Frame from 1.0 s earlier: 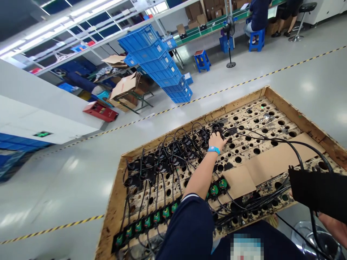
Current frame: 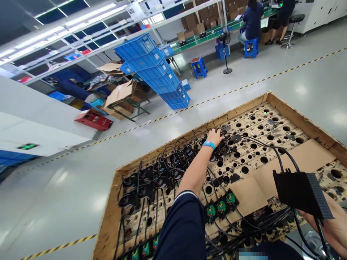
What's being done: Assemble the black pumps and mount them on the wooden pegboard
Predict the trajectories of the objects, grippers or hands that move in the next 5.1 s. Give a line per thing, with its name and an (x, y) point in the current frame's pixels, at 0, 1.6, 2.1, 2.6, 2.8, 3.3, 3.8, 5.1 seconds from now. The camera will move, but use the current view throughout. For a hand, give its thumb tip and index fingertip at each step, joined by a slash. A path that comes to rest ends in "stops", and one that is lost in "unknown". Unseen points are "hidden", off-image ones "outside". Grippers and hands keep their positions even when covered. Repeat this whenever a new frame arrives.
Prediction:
pair of black pumps with cables and green circuit boxes: (301, 194) (308, 208) (265, 224) (248, 190) (248, 192) (248, 192) (249, 190) (249, 187)
left hand: (224, 137)/(221, 131) (225, 137)/(224, 133) (221, 114)/(234, 121) unknown

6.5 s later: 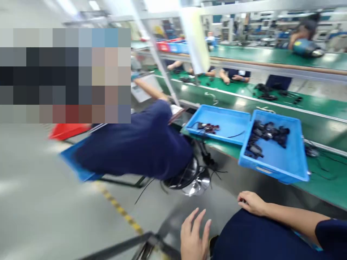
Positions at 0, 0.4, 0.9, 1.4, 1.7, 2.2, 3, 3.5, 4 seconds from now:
left hand: (205, 223)/(205, 213) (320, 172)/(310, 163) (306, 168)/(310, 166) (307, 162)/(309, 157) (311, 161)/(307, 153) (312, 160)/(302, 151) (306, 147)/(306, 147) (309, 151)/(308, 146) (317, 160)/(304, 151)
right hand: (240, 205)/(239, 205) (329, 199)/(326, 203) outside outside outside outside outside outside outside

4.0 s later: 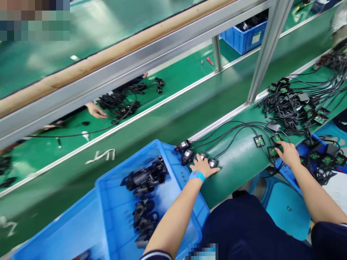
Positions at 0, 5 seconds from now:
pair of black pumps with cables and green circuit boxes: (274, 145) outside

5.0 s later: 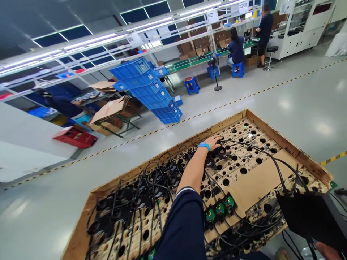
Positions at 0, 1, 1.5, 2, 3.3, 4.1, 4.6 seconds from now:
pair of black pumps with cables and green circuit boxes: (309, 218) outside (246, 196) (245, 198) (246, 189) (243, 187) (244, 185)
left hand: (220, 145)/(221, 138) (233, 132)/(251, 142) (210, 137)/(208, 139) unknown

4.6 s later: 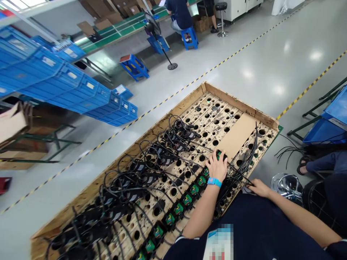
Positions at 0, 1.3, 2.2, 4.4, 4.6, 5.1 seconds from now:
left hand: (225, 159)/(223, 152) (260, 184)/(268, 185) (183, 246)/(185, 227) outside unknown
right hand: (249, 186)/(251, 187) (264, 183)/(258, 182) (226, 168)/(218, 161) outside unknown

